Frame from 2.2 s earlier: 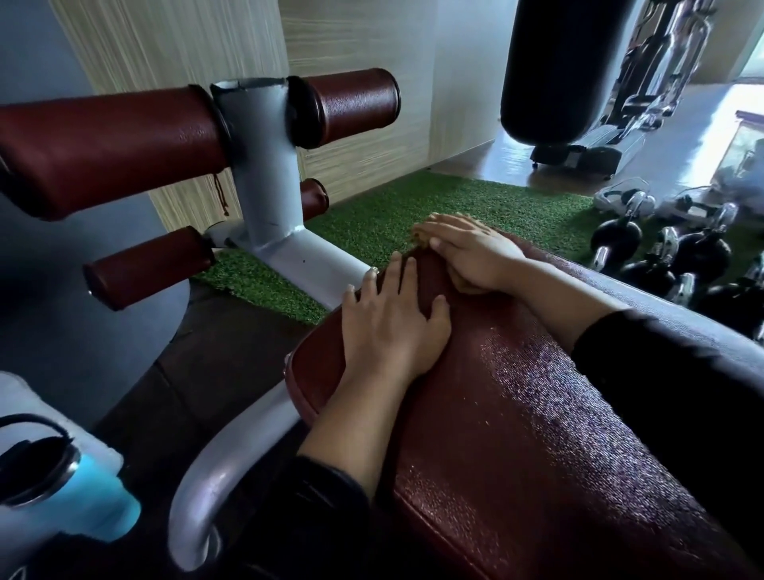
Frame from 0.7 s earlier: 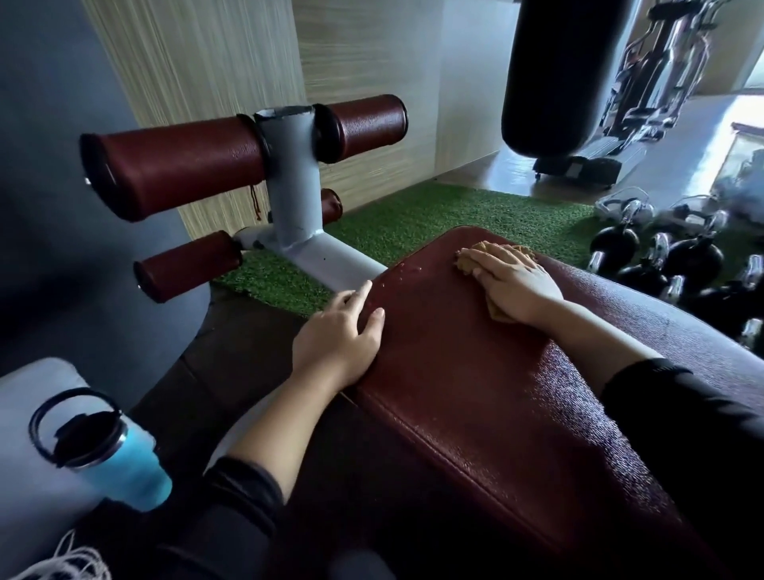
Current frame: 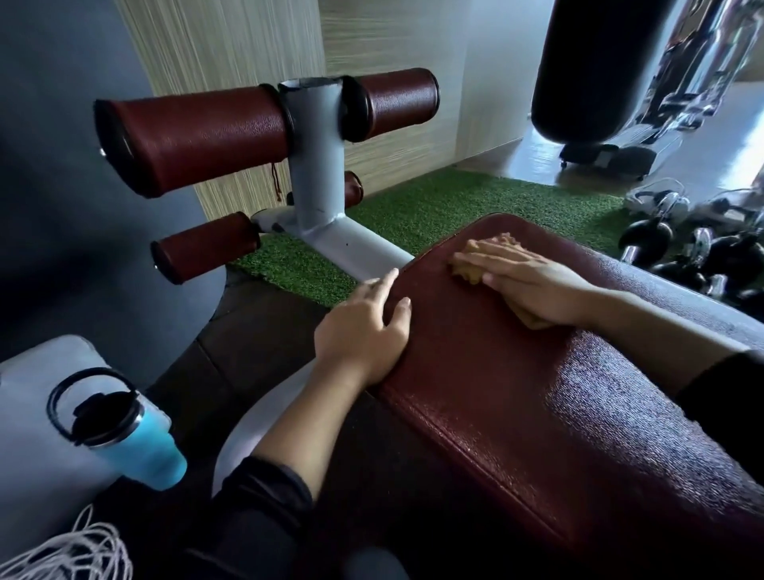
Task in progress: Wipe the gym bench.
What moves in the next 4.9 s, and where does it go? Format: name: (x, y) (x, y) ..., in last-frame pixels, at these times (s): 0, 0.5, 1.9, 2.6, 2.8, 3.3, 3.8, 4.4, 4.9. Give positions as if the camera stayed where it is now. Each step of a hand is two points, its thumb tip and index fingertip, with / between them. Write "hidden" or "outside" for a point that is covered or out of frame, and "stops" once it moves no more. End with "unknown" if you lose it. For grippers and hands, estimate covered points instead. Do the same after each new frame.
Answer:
yellow-brown cleaning cloth: (495, 275) (489, 288) (528, 394) (487, 353) (447, 405) (440, 378) (459, 372) (443, 312) (390, 338)
left hand: (404, 294)/(393, 260) (401, 293)/(393, 259) (388, 295)/(396, 274) (386, 294)/(395, 273) (385, 295)/(396, 273) (371, 290)/(380, 282) (470, 373)/(458, 317) (470, 290)/(474, 261) (448, 359)/(429, 325)
right hand: (483, 276)/(459, 249) (475, 291)/(446, 267) (528, 412)/(482, 386) (463, 353)/(430, 324) (450, 424)/(402, 401) (410, 355)/(385, 311) (523, 362)/(488, 340) (531, 353)/(494, 332) (533, 352)/(496, 331)

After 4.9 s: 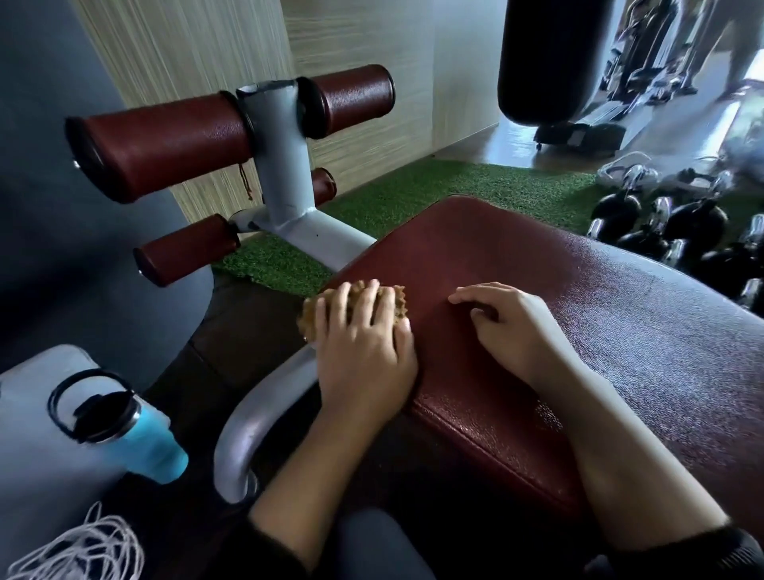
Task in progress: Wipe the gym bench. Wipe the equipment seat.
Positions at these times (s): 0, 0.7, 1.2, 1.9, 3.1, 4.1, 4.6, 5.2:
yellow-brown cleaning cloth: (352, 311) (334, 313) (396, 311) (464, 267) (486, 324) hidden hidden hidden
left hand: (401, 322)/(388, 298) (380, 317)/(347, 308) (359, 264)/(354, 244) (345, 284)/(340, 262) (448, 296)/(442, 269) unknown
right hand: (479, 312)/(446, 297) (498, 298)/(497, 281) (408, 279)/(416, 259) (448, 269)/(442, 236) (477, 310)/(465, 274) unknown

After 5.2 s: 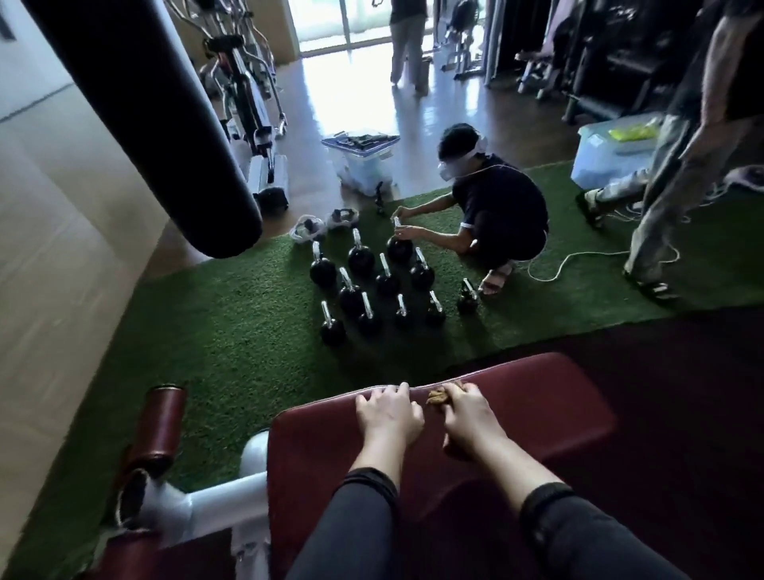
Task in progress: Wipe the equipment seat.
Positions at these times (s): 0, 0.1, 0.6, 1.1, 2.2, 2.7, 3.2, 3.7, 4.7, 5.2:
yellow-brown cleaning cloth: (444, 407) (469, 406) (603, 438) (670, 428) outside outside outside outside outside outside
left hand: (413, 400)/(403, 384) (441, 399)/(430, 386) (581, 420)/(567, 405) (648, 407)/(641, 391) outside outside outside outside outside outside
right hand: (446, 406)/(440, 390) (472, 407)/(470, 388) (613, 438)/(612, 420) (679, 431)/(689, 416) outside outside outside outside outside outside

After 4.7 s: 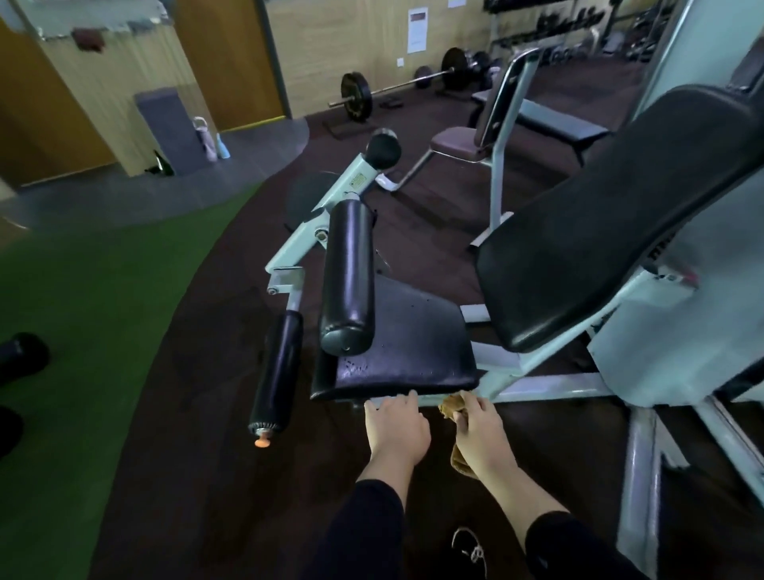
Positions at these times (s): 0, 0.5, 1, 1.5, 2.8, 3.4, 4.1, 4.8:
yellow-brown cleaning cloth: (456, 421) (466, 369) (454, 360) (450, 367) (448, 365) (452, 363) (434, 324) (440, 318)
left hand: (419, 410)/(412, 391) (442, 360)/(434, 343) (441, 355)/(438, 338) (437, 353)/(430, 334) (435, 351)/(431, 335) (434, 348)/(431, 332) (428, 335)/(424, 319) (428, 333)/(425, 319)
right hand: (459, 415)/(462, 390) (469, 363)/(472, 350) (456, 355)/(457, 340) (449, 366)/(445, 351) (448, 362)/(446, 349) (452, 360)/(450, 346) (435, 325)/(430, 314) (441, 317)/(437, 307)

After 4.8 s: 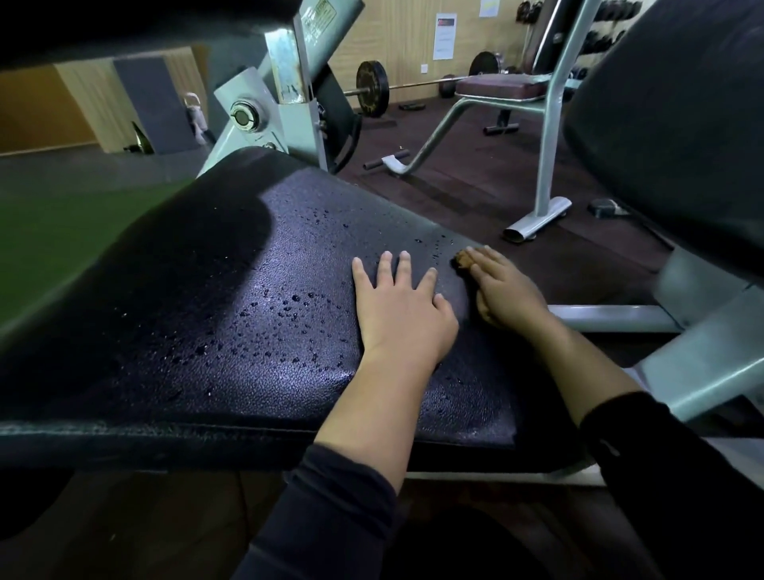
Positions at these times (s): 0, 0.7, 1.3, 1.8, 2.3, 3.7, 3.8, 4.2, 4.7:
yellow-brown cleaning cloth: (470, 273) (495, 277) (434, 256) (489, 256) (448, 238) (457, 331) (451, 333) (396, 327) (432, 336)
left hand: (441, 287)/(434, 255) (440, 287)/(425, 251) (439, 284)/(418, 245) (440, 284)/(421, 245) (440, 284)/(420, 245) (382, 326)/(377, 280) (351, 329)/(350, 280) (334, 316)/(337, 271) (327, 316)/(331, 271)
right hand: (473, 267)/(464, 249) (498, 273)/(493, 259) (428, 265)/(413, 246) (485, 249)/(475, 240) (450, 239)/(439, 227) (456, 320)/(439, 294) (455, 326)/(437, 297) (392, 318)/(374, 286) (433, 332)/(414, 301)

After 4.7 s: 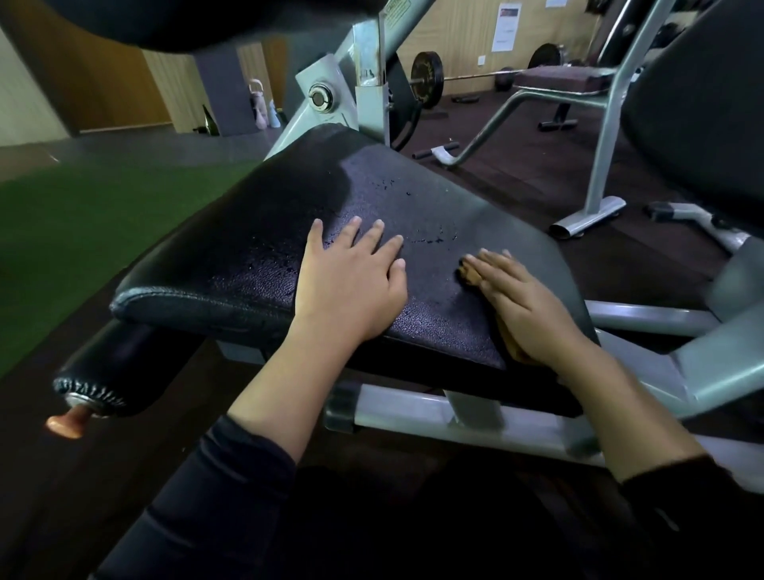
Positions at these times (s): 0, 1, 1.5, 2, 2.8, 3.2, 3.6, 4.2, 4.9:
yellow-brown cleaning cloth: (480, 287) (477, 305) (427, 281) (445, 245) (400, 204) (445, 231) (407, 213) (440, 192) (412, 187)
left hand: (398, 255)/(400, 223) (392, 240)/(396, 212) (381, 207)/(383, 185) (377, 206)/(374, 180) (376, 206)/(373, 179) (381, 201)/(378, 178) (380, 186)/(376, 166) (378, 185)/(363, 159) (379, 185)/(364, 159)
right hand: (481, 284)/(467, 257) (480, 297)/(454, 270) (409, 258)/(389, 229) (442, 237)/(434, 216) (404, 199)/(397, 180) (445, 228)/(440, 200) (403, 202)/(389, 182) (443, 184)/(434, 173) (416, 177)/(405, 163)

